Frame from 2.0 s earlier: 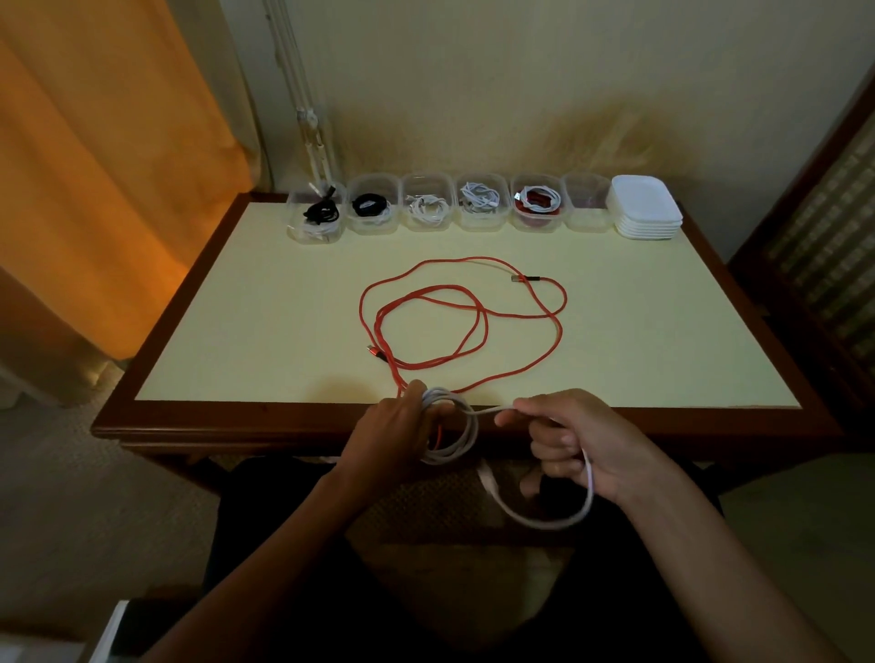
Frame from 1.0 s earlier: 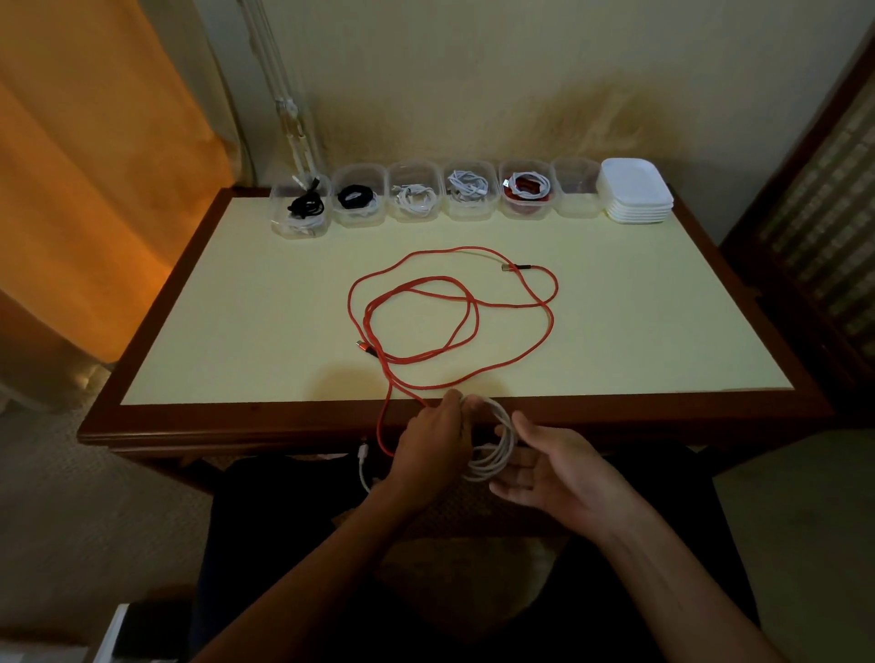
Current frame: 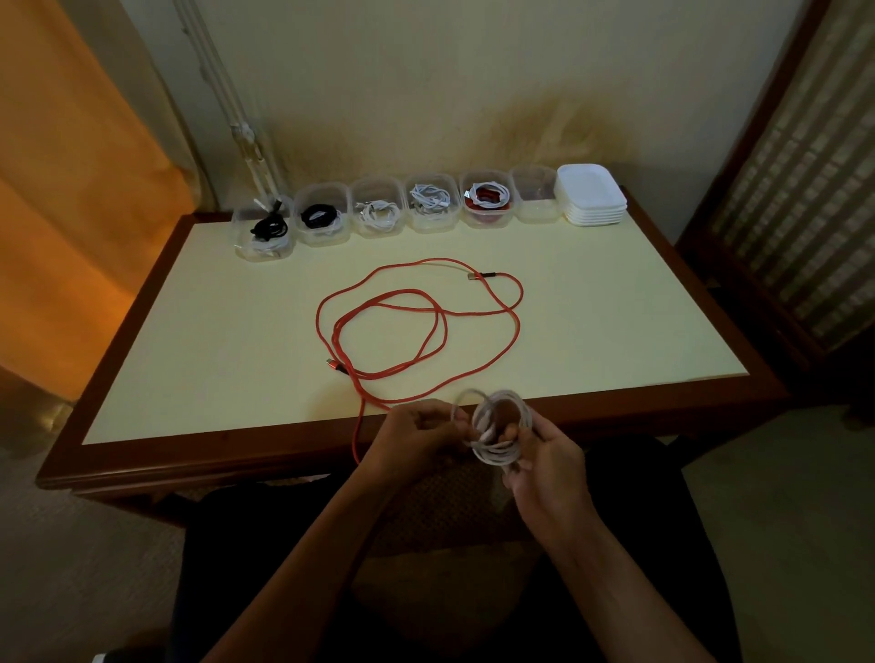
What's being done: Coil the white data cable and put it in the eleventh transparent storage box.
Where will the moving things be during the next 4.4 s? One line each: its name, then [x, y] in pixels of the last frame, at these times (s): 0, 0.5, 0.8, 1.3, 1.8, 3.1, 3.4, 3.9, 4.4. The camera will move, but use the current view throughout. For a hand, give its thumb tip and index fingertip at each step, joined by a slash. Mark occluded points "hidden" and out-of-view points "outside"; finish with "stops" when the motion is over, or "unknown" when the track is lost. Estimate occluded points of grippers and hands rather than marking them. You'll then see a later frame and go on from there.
white data cable: [498, 428] [532, 394] [514, 375] [454, 424] [451, 445] [444, 466] [445, 441] [441, 409] [434, 413]
left hand: [463, 428]/[469, 429] [401, 396]/[395, 383] [416, 430]/[426, 380] [447, 431]/[469, 432] [428, 439]/[452, 443] [456, 427]/[455, 415] [452, 444]/[460, 424] [426, 402]/[443, 400] [419, 407]/[433, 389]
right hand: [514, 427]/[505, 404] [556, 410]/[540, 379] [535, 391]/[521, 356] [476, 417]/[449, 399] [472, 431]/[444, 416] [451, 418]/[450, 417] [521, 332]/[517, 349] [472, 397]/[465, 383] [455, 427]/[437, 400]

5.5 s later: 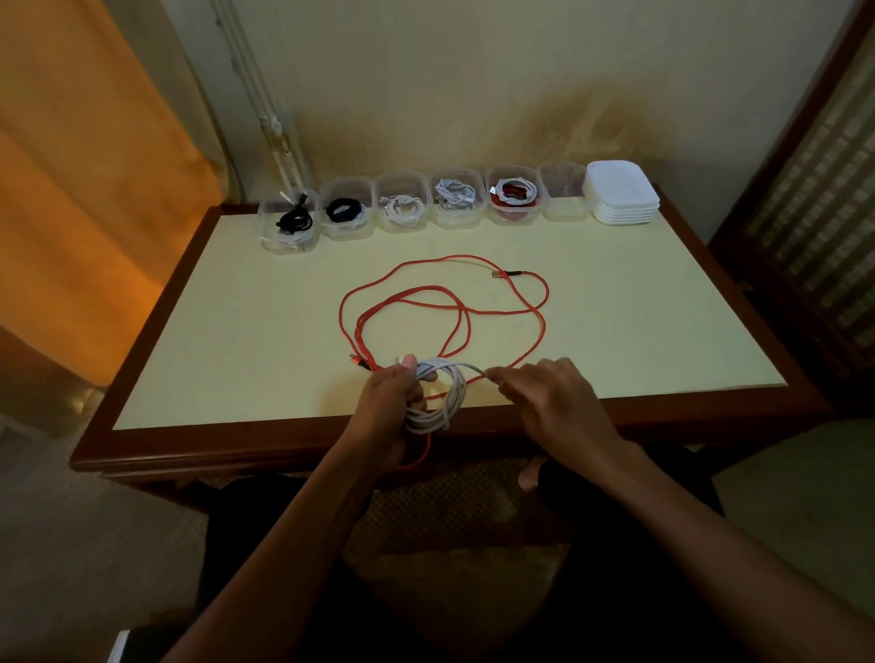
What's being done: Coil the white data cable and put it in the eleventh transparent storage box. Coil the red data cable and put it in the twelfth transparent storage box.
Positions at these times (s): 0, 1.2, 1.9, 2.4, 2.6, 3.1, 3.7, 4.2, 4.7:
white data cable: [435, 395] [464, 401] [466, 391] [547, 262] [575, 225] [571, 181] [566, 189] stops
red data cable: [429, 325] [429, 325] [429, 325] [429, 325] [429, 325] [429, 325] [443, 325] [441, 391] [473, 433]
left hand: [411, 357]/[436, 378] [452, 376]/[460, 410] [458, 365]/[472, 377] [481, 282]/[479, 281] [481, 267]/[477, 257] [483, 266]/[474, 251] [482, 266]/[471, 253] [478, 325]/[470, 320] [469, 356]/[486, 376]
right hand: [509, 389]/[492, 370] [482, 403]/[470, 390] [489, 384]/[478, 399] [578, 247]/[576, 237] [601, 225]/[594, 204] [598, 167]/[591, 157] [525, 247]/[526, 245] [534, 312]/[523, 316] [492, 348]/[478, 341]

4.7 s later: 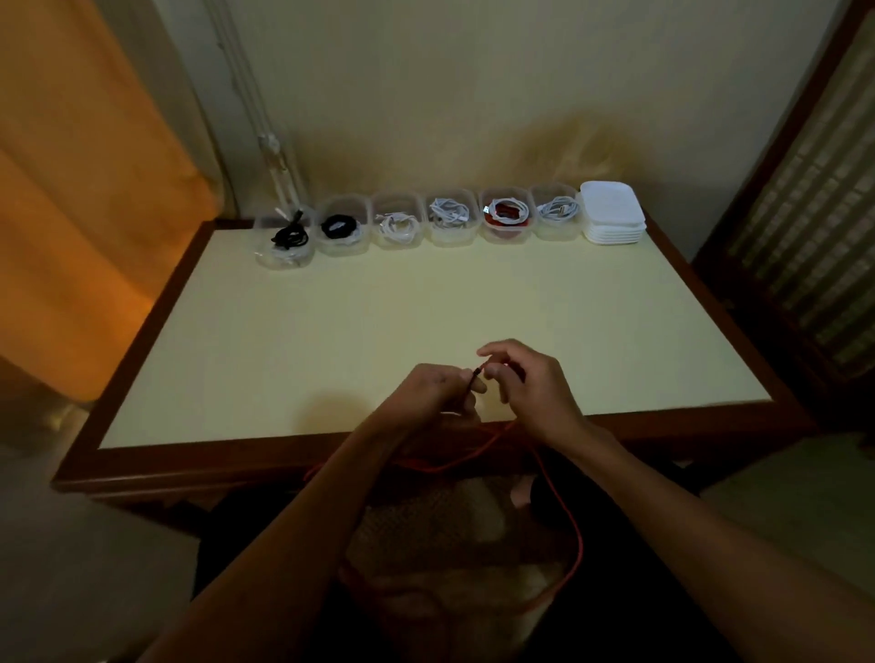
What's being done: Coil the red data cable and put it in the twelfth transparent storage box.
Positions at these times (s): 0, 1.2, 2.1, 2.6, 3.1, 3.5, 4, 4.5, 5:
red data cable: [472, 451] [478, 483] [453, 484] [455, 456] [483, 379] [462, 379] [421, 385] [435, 376] [418, 410]
left hand: [467, 374]/[484, 393] [440, 426]/[449, 448] [375, 342]/[390, 339] [474, 407]/[450, 439] [369, 355]/[359, 378] [292, 373]/[291, 389] [397, 363]/[385, 385] [415, 336]/[422, 367] [425, 384]/[428, 428]
right hand: [490, 365]/[475, 358] [486, 391]/[470, 407] [432, 425]/[431, 441] [476, 419]/[471, 411] [589, 377]/[571, 376] [627, 383]/[618, 377] [462, 393]/[451, 363] [467, 382]/[458, 397] [426, 419]/[417, 422]

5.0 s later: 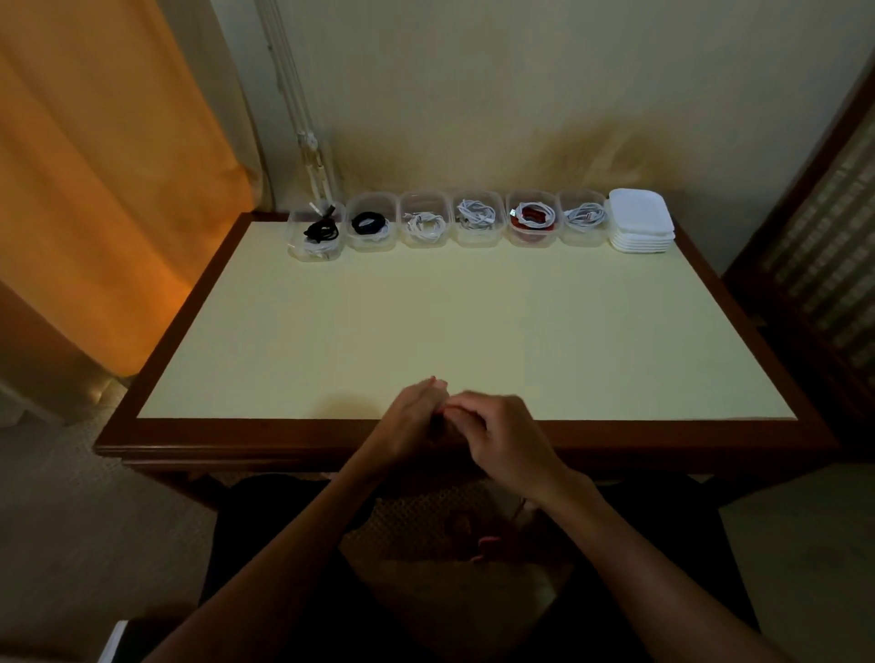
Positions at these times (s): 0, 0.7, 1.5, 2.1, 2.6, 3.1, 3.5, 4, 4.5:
red data cable: [435, 401] [425, 372] [471, 410] [416, 383] [475, 417] [455, 399] [441, 425] [487, 472] [412, 440]
left hand: [444, 376]/[443, 418] [397, 329]/[418, 352] [468, 389]/[488, 410] [382, 344]/[400, 358] [447, 366]/[486, 423] [432, 365]/[441, 392] [452, 416]/[461, 447] [466, 425]/[468, 474] [424, 423]/[427, 451]
right hand: [442, 409]/[434, 411] [460, 432]/[444, 426] [480, 375]/[490, 389] [459, 440]/[440, 422] [473, 369]/[482, 385] [476, 416]/[465, 434] [472, 452]/[466, 471] [492, 427]/[491, 441] [435, 508]/[419, 482]

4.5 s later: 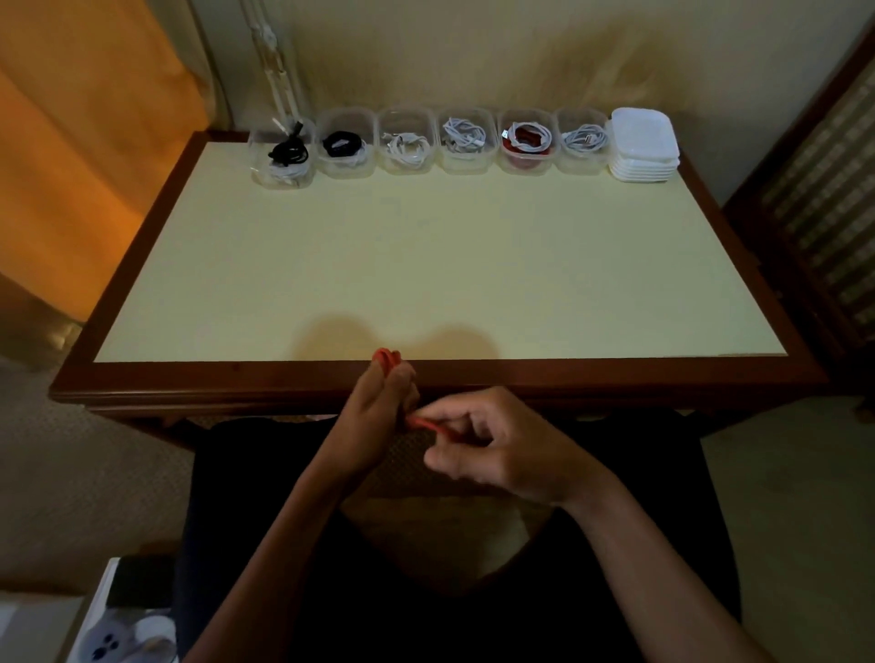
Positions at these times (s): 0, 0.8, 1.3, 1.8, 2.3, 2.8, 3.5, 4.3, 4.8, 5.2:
red data cable: [395, 380] [440, 409] [333, 338] [438, 426] [400, 358] [399, 365] [418, 309] [440, 435] [420, 370] [370, 354]
left hand: [408, 363]/[412, 391] [441, 364]/[446, 412] [356, 326]/[364, 338] [437, 377]/[436, 424] [371, 311]/[372, 344] [433, 367]/[426, 382] [381, 261]/[387, 275] [455, 391]/[440, 433] [449, 375]/[436, 388] [392, 341]/[372, 362]
right hand: [421, 450]/[403, 424] [446, 364]/[444, 368] [431, 442]/[426, 450] [432, 393]/[435, 403] [482, 388]/[508, 416] [454, 425]/[469, 440] [477, 391]/[483, 414] [453, 408]/[446, 394] [515, 382]/[485, 346] [532, 371]/[512, 352]

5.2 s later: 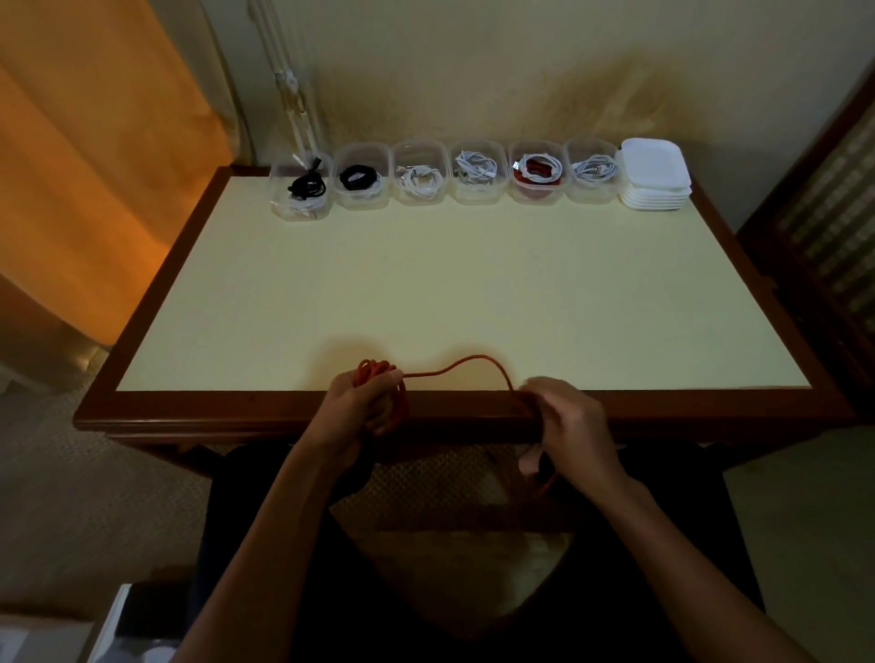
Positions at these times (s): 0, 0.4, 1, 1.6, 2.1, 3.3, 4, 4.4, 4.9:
red data cable: [383, 387] [410, 399] [391, 396] [404, 387] [438, 400] [389, 362] [429, 386] [477, 432] [397, 367]
left hand: [404, 375]/[384, 395] [435, 387]/[417, 413] [410, 386]/[389, 413] [401, 365]/[388, 387] [467, 413]/[449, 428] [421, 365]/[409, 396] [456, 380]/[453, 413] [474, 380]/[485, 441] [427, 365]/[428, 383]
right hand: [545, 403]/[525, 384] [511, 357]/[485, 362] [476, 417]/[462, 405] [537, 361]/[532, 382] [520, 350]/[513, 373] [510, 401]/[509, 340] [519, 363]/[498, 358] [492, 361]/[486, 377] [442, 428]/[432, 445]

